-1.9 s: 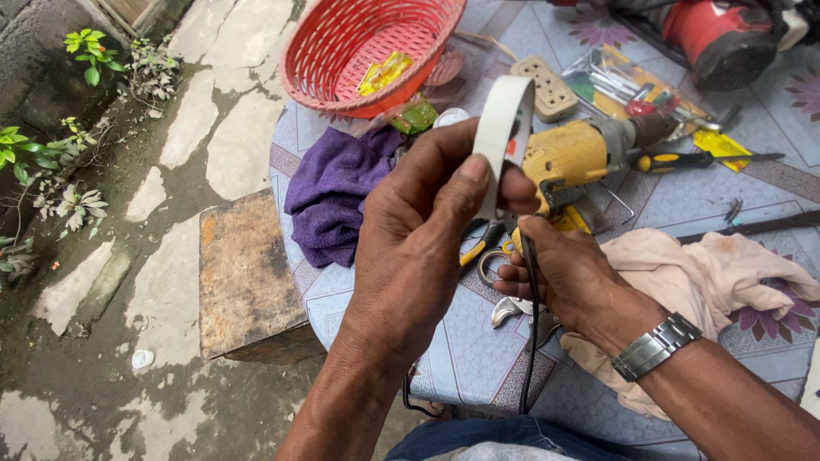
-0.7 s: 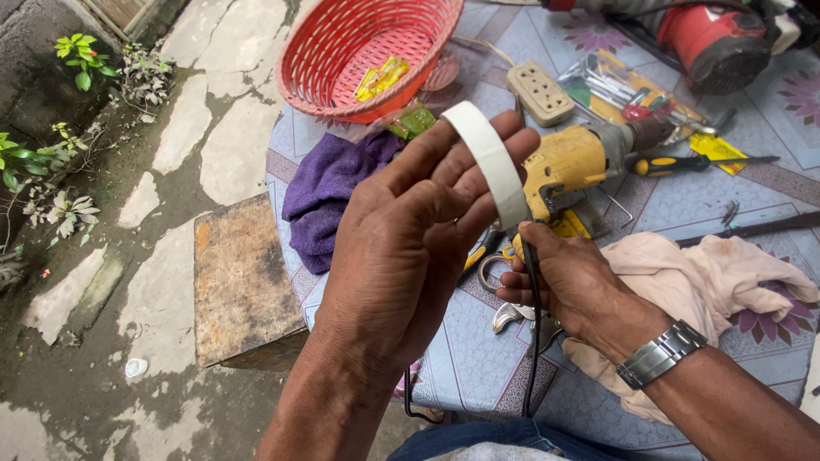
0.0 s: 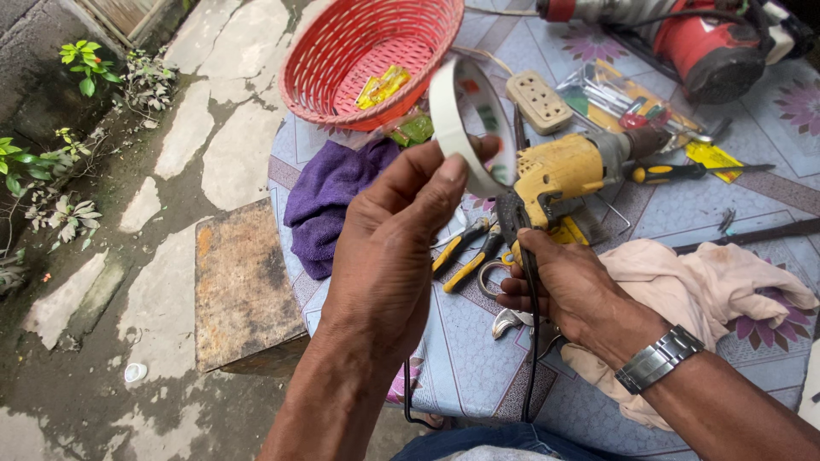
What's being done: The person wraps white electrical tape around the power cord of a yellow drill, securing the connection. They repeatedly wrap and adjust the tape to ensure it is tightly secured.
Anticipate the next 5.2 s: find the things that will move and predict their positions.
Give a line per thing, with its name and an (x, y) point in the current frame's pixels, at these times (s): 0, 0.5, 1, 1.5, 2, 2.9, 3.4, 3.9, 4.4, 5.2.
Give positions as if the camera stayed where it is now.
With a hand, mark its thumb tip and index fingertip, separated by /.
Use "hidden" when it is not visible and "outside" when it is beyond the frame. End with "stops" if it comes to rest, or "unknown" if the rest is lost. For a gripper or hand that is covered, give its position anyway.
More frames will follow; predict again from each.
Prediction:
roll of white tape: (471, 128) (517, 166) (497, 210) (500, 165) (528, 141) (493, 159) (517, 112) (502, 173) (494, 178) (476, 183)
left hand: (455, 162)/(476, 149) (486, 167)/(508, 175) (461, 198)/(491, 198) (483, 211)/(511, 131) (527, 199)/(550, 142) (493, 198)/(516, 150) (488, 149)/(511, 148) (495, 188)/(510, 173) (473, 178)/(503, 149) (473, 210)/(495, 161)

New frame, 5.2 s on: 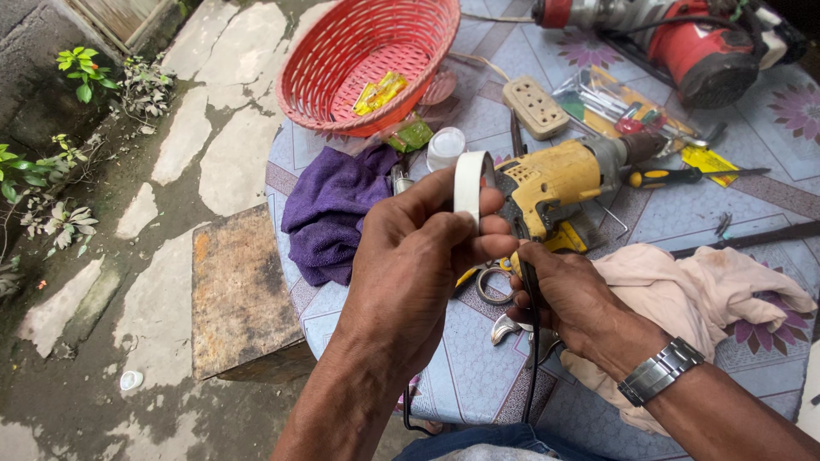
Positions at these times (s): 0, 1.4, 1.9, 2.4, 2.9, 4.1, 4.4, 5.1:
roll of white tape: (473, 192) (464, 153) (460, 164) (460, 139) (477, 138) (481, 170) (477, 161) (486, 182)
left hand: (469, 219)/(491, 170) (458, 159)/(482, 141) (434, 131)/(466, 148) (451, 149)/(482, 135) (451, 146)/(468, 159) (458, 164)/(477, 172) (454, 165)/(479, 169) (456, 180)/(483, 183)

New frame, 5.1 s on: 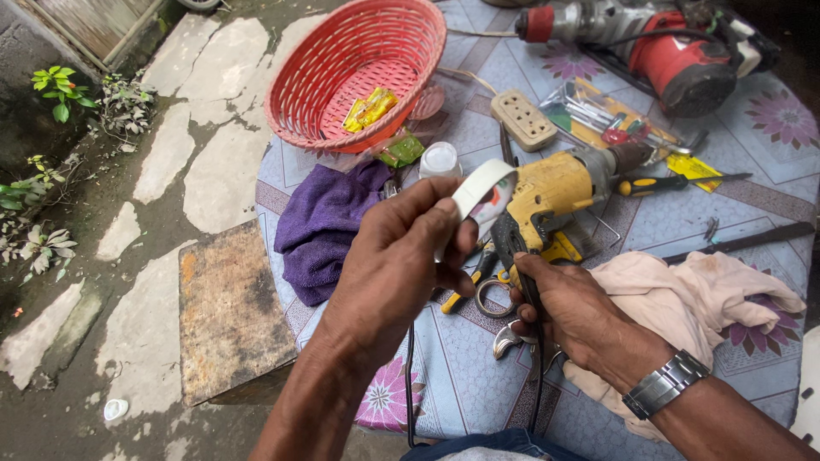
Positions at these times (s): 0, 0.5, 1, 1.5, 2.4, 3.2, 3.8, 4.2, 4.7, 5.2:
roll of white tape: (482, 199) (469, 182) (470, 194) (471, 199) (477, 212) (481, 284) (521, 276) (510, 289) (533, 276) (531, 274)
left hand: (452, 197)/(478, 199) (459, 192)/(467, 207) (450, 193)/(463, 216) (456, 203)/(466, 220) (448, 208)/(465, 237) (473, 267)/(473, 293) (525, 234)/(536, 232) (482, 246)/(483, 238) (512, 237)/(523, 222) (526, 268)/(531, 250)
right hand: (520, 257)/(516, 283) (520, 258)/(516, 283) (520, 257)/(519, 282) (521, 256)/(519, 283) (520, 255)/(519, 280) (523, 238)/(510, 260) (513, 226)/(497, 247) (516, 238)/(507, 262) (523, 234)/(513, 245) (528, 224)/(506, 237)

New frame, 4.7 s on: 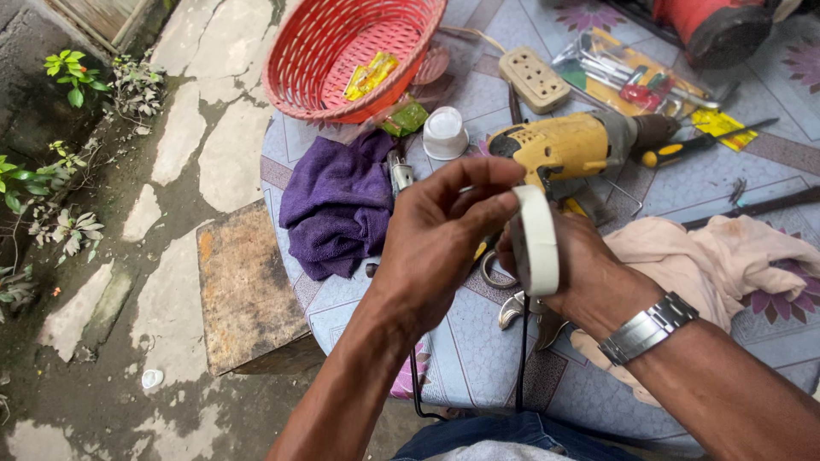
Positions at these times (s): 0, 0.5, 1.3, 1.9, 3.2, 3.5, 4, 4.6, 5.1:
roll of white tape: (533, 241) (529, 239) (517, 237) (522, 233) (518, 235) (452, 224) (469, 245) hidden hidden
left hand: (507, 201)/(518, 184) (515, 232)/(519, 212) (511, 251)/(500, 236) (494, 245)/(502, 222) (527, 278)/(529, 266) (439, 202)/(446, 201) (459, 200)/(451, 208) (476, 236)/(478, 216) (513, 241)/(499, 240)
right hand: (524, 198)/(515, 210) (529, 187)/(508, 202) (504, 189)/(494, 201) (506, 182)/(499, 198) (517, 194)/(500, 207) (518, 206)/(505, 225) (516, 213)/(504, 227) (518, 222)/(506, 235) (521, 224)/(507, 231)

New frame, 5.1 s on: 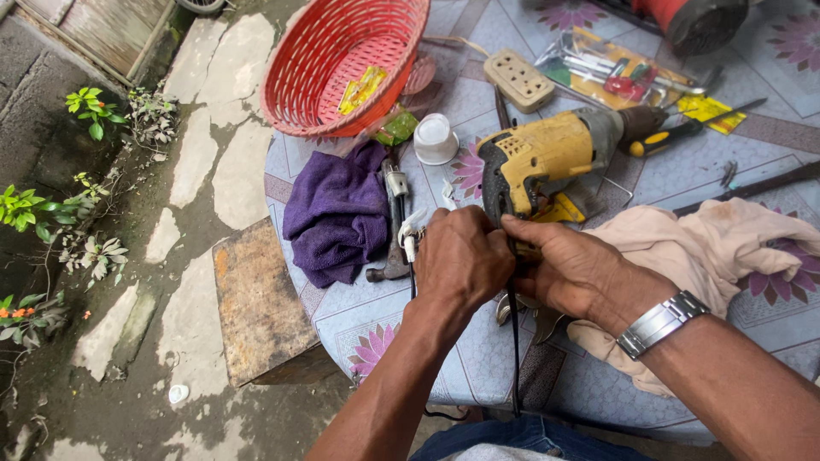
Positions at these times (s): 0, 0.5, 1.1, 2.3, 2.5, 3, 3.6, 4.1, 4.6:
roll of white tape: hidden hidden (468, 282) hidden hidden hidden (478, 272) (472, 306) (487, 308)
left hand: (498, 236)/(486, 236) (498, 229)/(479, 199) (486, 218)/(484, 189) (499, 227)/(496, 214) (513, 239)/(502, 245) (497, 241)/(486, 192) (503, 194)/(504, 211) (503, 222)/(496, 242) (514, 224)/(498, 249)
right hand: (508, 219)/(497, 227) (506, 215)/(498, 247) (504, 230)/(489, 236) (510, 224)/(500, 255) (510, 226)/(505, 255) (507, 228)/(497, 247) (508, 221)/(494, 247) (511, 230)/(499, 248) (512, 228)/(493, 236)

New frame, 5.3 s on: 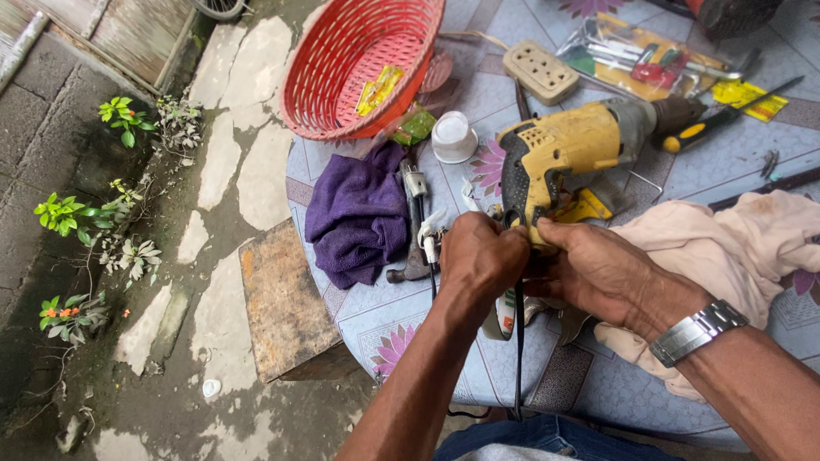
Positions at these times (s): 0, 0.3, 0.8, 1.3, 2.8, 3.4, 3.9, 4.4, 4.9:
roll of white tape: (500, 309) hidden hidden hidden (462, 267) (472, 274) (483, 264) (495, 277) (498, 282)
left hand: (518, 232)/(500, 246) (527, 224)/(503, 222) (541, 224)/(519, 236) (538, 236)/(519, 228) (509, 241)/(499, 234) (525, 226)/(517, 231) (531, 222)/(518, 205) (541, 228)/(537, 213) (546, 231)/(535, 223)
right hand: (539, 223)/(514, 238) (538, 223)/(517, 233) (539, 210)/(518, 240) (531, 207)/(517, 220) (538, 225)/(520, 224) (548, 226)/(528, 226) (550, 226)/(531, 229) (565, 214)/(533, 222) (551, 219)/(539, 224)

